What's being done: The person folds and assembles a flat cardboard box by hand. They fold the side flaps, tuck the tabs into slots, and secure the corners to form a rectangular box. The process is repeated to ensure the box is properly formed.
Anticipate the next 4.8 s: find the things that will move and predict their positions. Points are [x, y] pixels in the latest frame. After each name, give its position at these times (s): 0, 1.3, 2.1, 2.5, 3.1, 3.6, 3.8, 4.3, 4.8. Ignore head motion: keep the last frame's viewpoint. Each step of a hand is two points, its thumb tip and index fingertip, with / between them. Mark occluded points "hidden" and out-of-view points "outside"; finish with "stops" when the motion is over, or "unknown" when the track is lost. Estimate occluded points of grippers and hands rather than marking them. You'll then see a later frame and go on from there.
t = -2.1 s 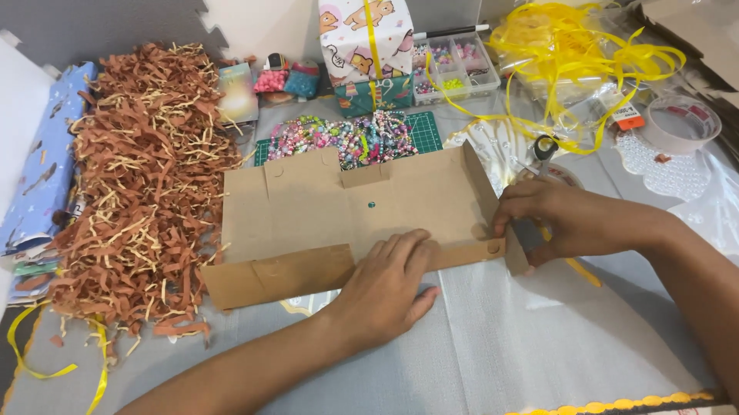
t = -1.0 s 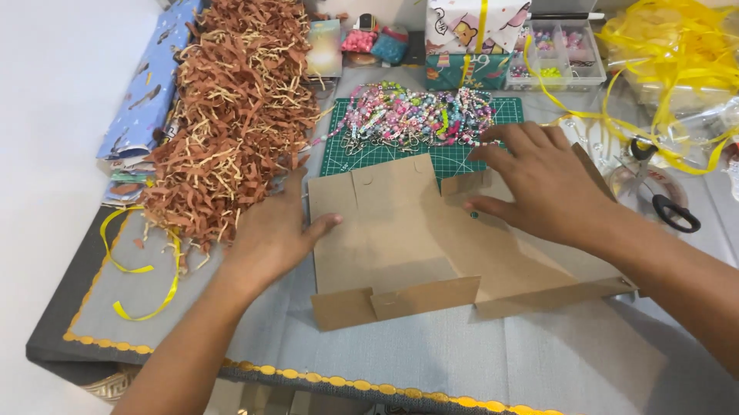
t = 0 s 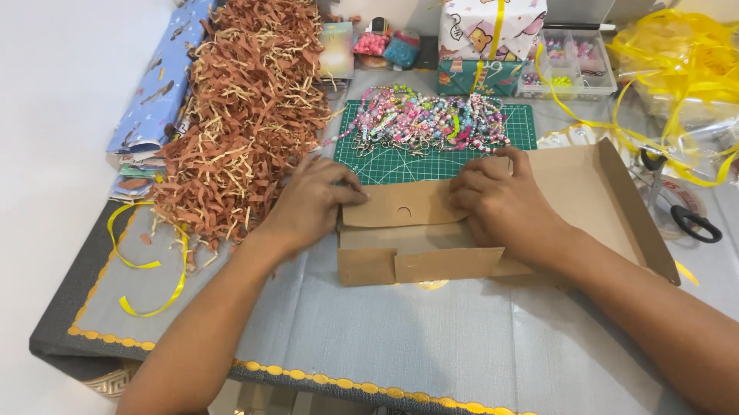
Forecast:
brown cardboard box blank: [491, 226] [478, 229] [475, 222] [473, 228] [482, 230] [477, 234] [476, 236] [479, 235] [470, 237]
left hand: [343, 200]/[365, 206] [393, 232]/[396, 193] [384, 214]/[387, 168] [418, 176]/[428, 175] [477, 197]/[482, 189] [474, 197]/[482, 184] [473, 199]/[481, 184] [475, 197]/[483, 185] [467, 197]/[469, 191]
right hand: [464, 202]/[458, 207] [435, 225]/[440, 186] [514, 171]/[503, 144] [514, 194]/[501, 198] [546, 186]/[508, 190] [541, 187]/[521, 182] [548, 173]/[543, 151] [536, 176]/[542, 178] [522, 177]/[529, 168]

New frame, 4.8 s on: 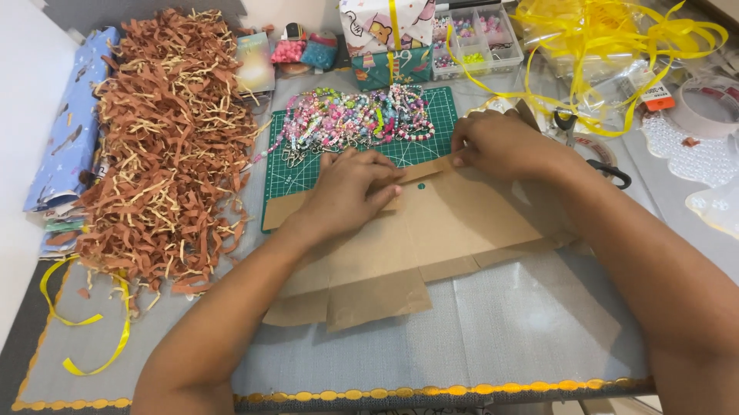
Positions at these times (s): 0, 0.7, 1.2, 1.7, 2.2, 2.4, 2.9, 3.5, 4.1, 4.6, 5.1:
brown cardboard box blank: [411, 227] [372, 269] [366, 248] [360, 233] [425, 238] [422, 239] [425, 237] [429, 245] [413, 250] [415, 254] [412, 229]
left hand: [396, 191]/[399, 183] [413, 201]/[412, 202] [393, 167]/[380, 177] [361, 146]/[350, 162] [397, 153]/[359, 146] [366, 153]/[336, 116] [347, 143]/[340, 106] [362, 138]/[348, 131] [377, 124]/[375, 127] [394, 134]/[384, 150] [378, 127]/[362, 131]
right hand: [451, 160]/[458, 150] [449, 192]/[440, 183] [445, 157]/[437, 91] [480, 167]/[501, 160] [466, 114]/[464, 100] [463, 111]/[462, 97] [457, 105]/[456, 90] [453, 101]/[455, 106] [425, 118]/[431, 102] [407, 118]/[421, 133] [426, 96]/[439, 107]

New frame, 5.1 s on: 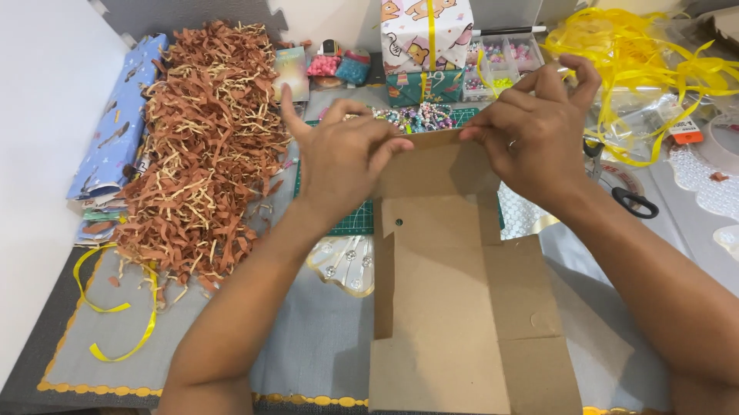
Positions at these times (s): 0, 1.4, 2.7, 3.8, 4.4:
brown cardboard box blank: [439, 243] [435, 221] [433, 218] [435, 212] [450, 220]
left hand: [413, 143]/[397, 146] [382, 132]/[374, 128] [364, 158]/[375, 118] [376, 135]/[374, 145] [399, 158]/[402, 147]
right hand: [461, 117]/[473, 128] [476, 122]/[483, 112] [474, 112]/[496, 107] [515, 96]/[463, 122] [475, 130]/[482, 147]

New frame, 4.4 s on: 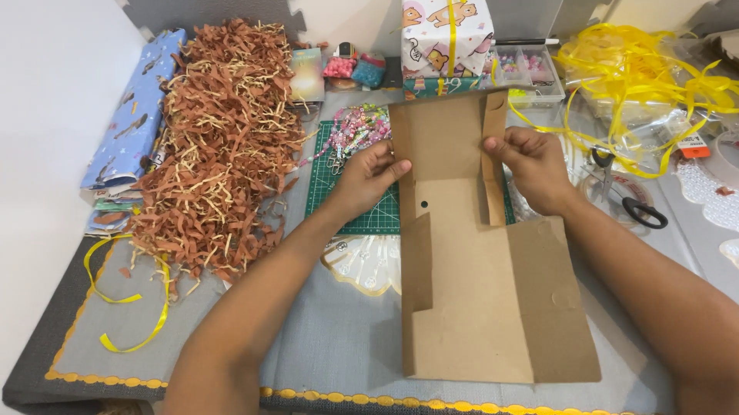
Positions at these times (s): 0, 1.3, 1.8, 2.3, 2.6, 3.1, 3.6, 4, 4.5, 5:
brown cardboard box blank: [462, 226] [456, 227] [460, 241] [468, 252] [449, 231] [444, 220] [454, 236] [458, 247] stops
left hand: [414, 162]/[417, 152] [400, 137]/[407, 146] [396, 152]/[404, 159] [405, 161]/[410, 168] [374, 140]/[384, 147] [394, 158]/[398, 160] [377, 148]/[379, 141] [397, 149]/[400, 144] [373, 154]/[369, 121] [381, 143]/[381, 119]
right hand: [489, 138]/[495, 155] [477, 179]/[484, 180] [484, 151]/[492, 160] [497, 126]/[490, 126] [471, 159]/[466, 158] [474, 152]/[472, 158] [468, 181]/[472, 183] [479, 156]/[480, 136] [497, 151]/[506, 107] [499, 134]/[502, 105]

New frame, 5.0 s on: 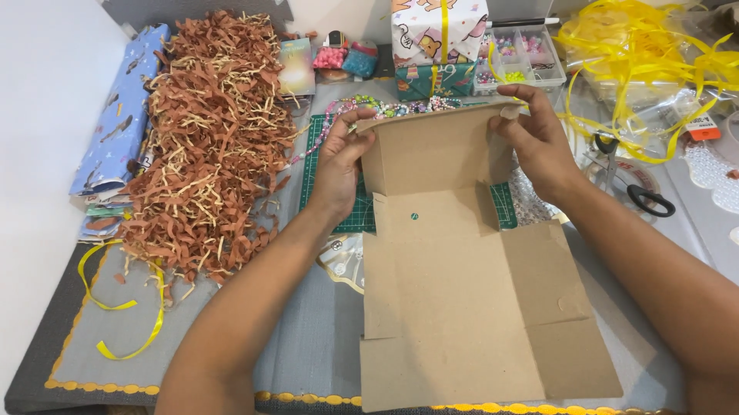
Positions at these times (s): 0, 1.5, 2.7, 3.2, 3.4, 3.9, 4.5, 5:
brown cardboard box blank: [453, 237] [435, 252] [429, 259] [421, 212] [436, 201] [440, 204] [446, 193] [445, 194]
left hand: [373, 136]/[373, 111] [426, 168]/[433, 188] [330, 167]/[339, 137] [291, 187]/[277, 169] [332, 209]/[323, 211] [319, 234]/[312, 208] [324, 284]/[330, 254] [326, 259]/[323, 231]
right hand: [497, 122]/[500, 91] [462, 160]/[466, 179] [450, 389]/[428, 318] [506, 321]/[451, 302] [551, 273]/[525, 274] [390, 313]/[361, 272] [395, 255]/[374, 251] [384, 250]/[372, 245]

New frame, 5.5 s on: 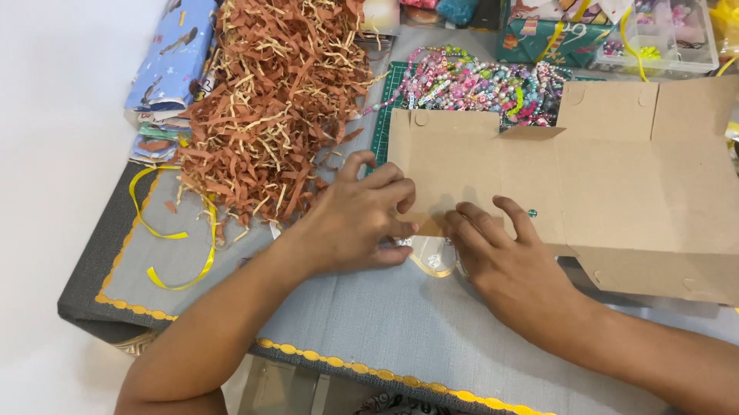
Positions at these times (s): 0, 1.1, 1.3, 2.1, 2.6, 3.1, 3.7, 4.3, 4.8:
brown cardboard box blank: [562, 188] [486, 176] [479, 182] [504, 191] [523, 197] [524, 207] [524, 203] [521, 206] [482, 216]
left hand: [411, 249]/[406, 234] [312, 165]/[350, 121] [401, 259]/[448, 226] [446, 299]/[462, 263] [490, 335]/[480, 309] [441, 292]/[406, 283] [412, 331]/[466, 247] [426, 332]/[463, 271] [413, 217]/[446, 203]
right hand: [485, 254]/[456, 227] [696, 256]/[639, 213] [652, 230]/[624, 196] [633, 284]/[619, 263] [607, 268]/[626, 250] [593, 253]/[615, 267] [567, 307]/[573, 255] [543, 311]/[549, 250] [614, 301]/[601, 322]

